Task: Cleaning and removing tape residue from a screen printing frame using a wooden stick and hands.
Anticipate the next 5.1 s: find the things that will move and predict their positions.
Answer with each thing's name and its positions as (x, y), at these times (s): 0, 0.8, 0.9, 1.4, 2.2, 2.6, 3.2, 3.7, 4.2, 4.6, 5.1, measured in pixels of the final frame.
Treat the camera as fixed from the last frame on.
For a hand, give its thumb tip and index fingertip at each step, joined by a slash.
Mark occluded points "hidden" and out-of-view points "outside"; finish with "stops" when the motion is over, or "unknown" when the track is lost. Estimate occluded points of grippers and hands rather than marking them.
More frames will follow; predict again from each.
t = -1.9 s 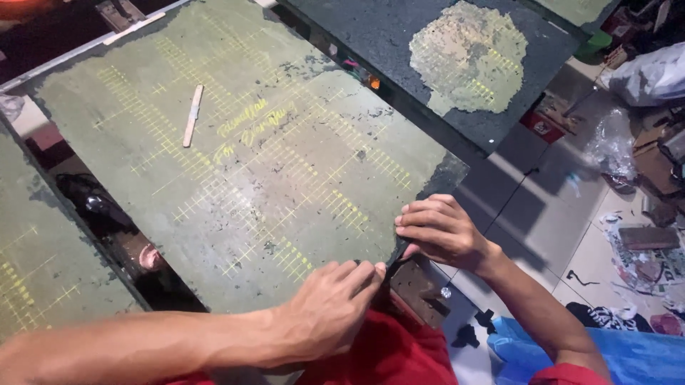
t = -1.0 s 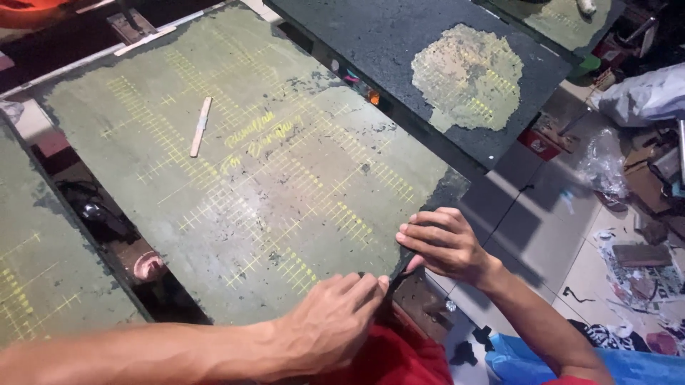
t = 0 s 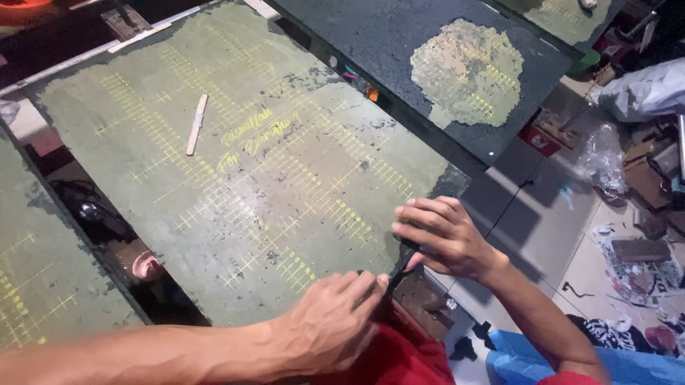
left hand: (376, 324)/(386, 278) (383, 334)/(384, 280) (389, 336)/(387, 281) (367, 295)/(364, 280) (395, 280)/(397, 233) (411, 283)/(405, 225) (395, 255)/(380, 205) (403, 297)/(410, 238) (403, 291)/(408, 233) (400, 289)/(410, 237) (398, 289)/(404, 232)
right hand: (407, 265)/(394, 228) (404, 264)/(401, 224) (405, 263)/(404, 227) (406, 265)/(402, 232) (418, 253)/(406, 217) (422, 246)/(411, 223) (425, 245)/(417, 223) (426, 245)/(413, 219) (426, 246)/(416, 207) (423, 246)/(416, 217) (422, 245)/(413, 213)

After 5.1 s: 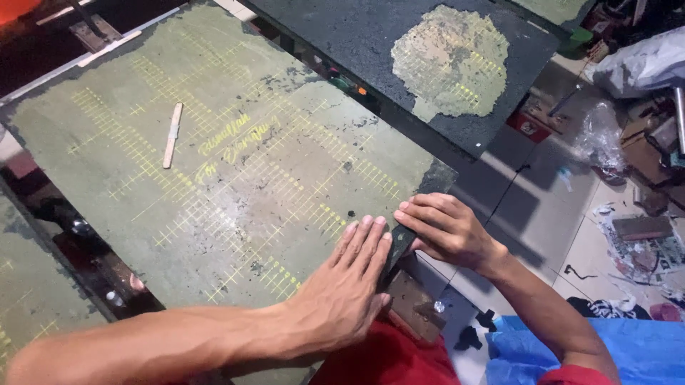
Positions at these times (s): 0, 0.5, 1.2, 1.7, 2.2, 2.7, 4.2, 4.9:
right hand: (409, 248)/(398, 215) (413, 248)/(405, 212) (411, 252)/(394, 222) (407, 244)/(391, 234) (405, 244)/(387, 231) (410, 242)/(393, 234) (410, 248)/(399, 232) (412, 239)/(398, 232)

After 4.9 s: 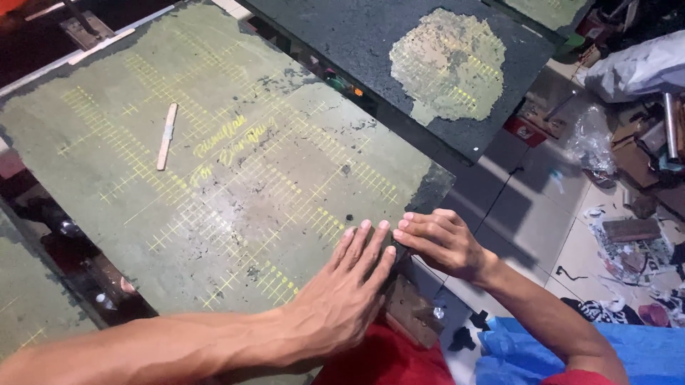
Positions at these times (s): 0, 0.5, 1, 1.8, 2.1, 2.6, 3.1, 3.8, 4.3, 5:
left hand: (378, 294)/(395, 248) (386, 302)/(394, 245) (389, 312)/(394, 242) (389, 309)/(395, 243) stops
right hand: (411, 241)/(397, 234) (410, 267)/(419, 197) (421, 232)/(407, 210) (422, 225)/(411, 211) (421, 236)/(404, 192) (431, 222)/(408, 196) (432, 221)/(416, 200) (432, 221)/(412, 192) (430, 222)/(412, 181) (431, 218)/(423, 191)

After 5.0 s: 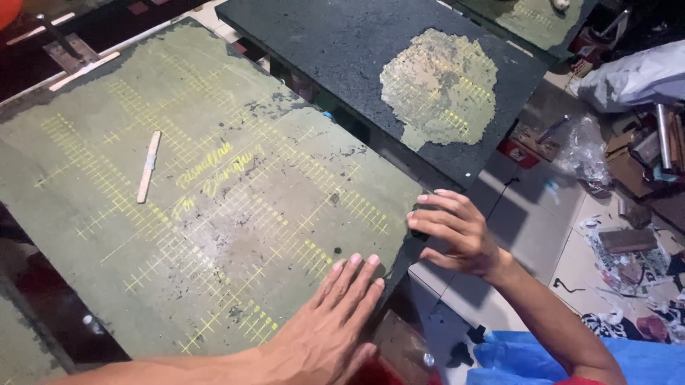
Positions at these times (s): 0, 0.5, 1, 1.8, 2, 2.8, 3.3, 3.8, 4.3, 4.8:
left hand: (379, 345)/(383, 281) (379, 346)/(384, 282) (378, 346)/(384, 282) (379, 346)/(386, 284) (393, 382)/(379, 281) (400, 314)/(399, 251) (385, 305)/(404, 258) (394, 310)/(394, 254) (377, 307)/(401, 260) (388, 301)/(389, 252)
right hand: (419, 253)/(411, 225) (420, 254)/(413, 229) (420, 254)/(413, 233) (424, 255)/(412, 241) (423, 258)/(402, 243) (424, 267)/(401, 250) (421, 262)/(406, 252) (416, 265)/(399, 243) (418, 265)/(402, 255) (418, 268)/(402, 254)

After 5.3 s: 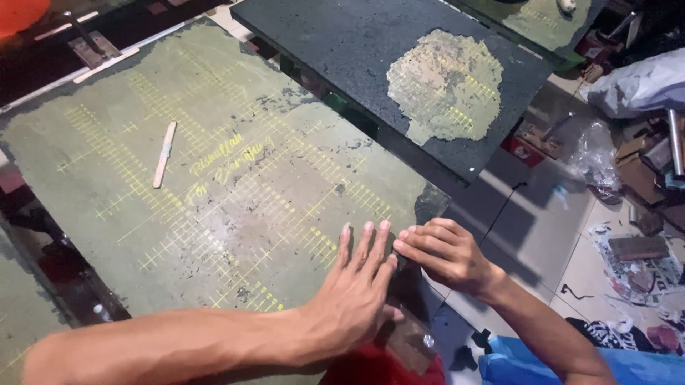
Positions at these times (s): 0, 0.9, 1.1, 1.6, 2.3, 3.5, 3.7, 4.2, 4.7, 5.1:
left hand: (401, 318)/(394, 251) (402, 320)/(394, 254) (403, 323)/(397, 247) (391, 290)/(401, 255) (407, 316)/(388, 254) (420, 290)/(405, 239) (417, 288)/(410, 234) (442, 278)/(437, 220) (441, 275)/(439, 220) (439, 273)/(440, 219)
right hand: (413, 257)/(397, 245) (413, 258)/(409, 244) (415, 273)/(396, 250) (415, 261)/(400, 252) (411, 264)/(394, 251) (434, 229)/(415, 209) (433, 231)/(419, 210) (438, 228)/(425, 203) stops

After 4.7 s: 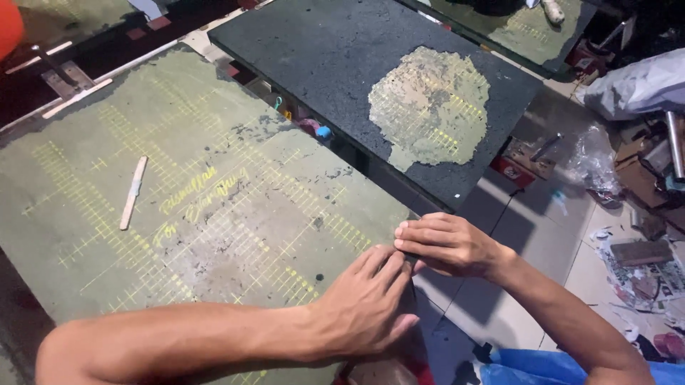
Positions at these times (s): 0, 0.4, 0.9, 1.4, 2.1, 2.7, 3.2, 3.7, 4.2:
left hand: (420, 321)/(418, 259) (418, 320)/(418, 259) (404, 312)/(410, 267) (394, 302)/(408, 266) (392, 307)/(407, 267) (392, 309)/(406, 269) (390, 310)/(405, 270) (391, 308)/(405, 269) (398, 307)/(396, 247)
right hand: (416, 265)/(398, 245) (415, 267)/(402, 245) (413, 268)/(398, 243) (414, 266)/(405, 245) (413, 265)/(403, 240) (415, 268)/(401, 230) (411, 268)/(405, 234) (410, 268)/(408, 235) (414, 269)/(403, 245)

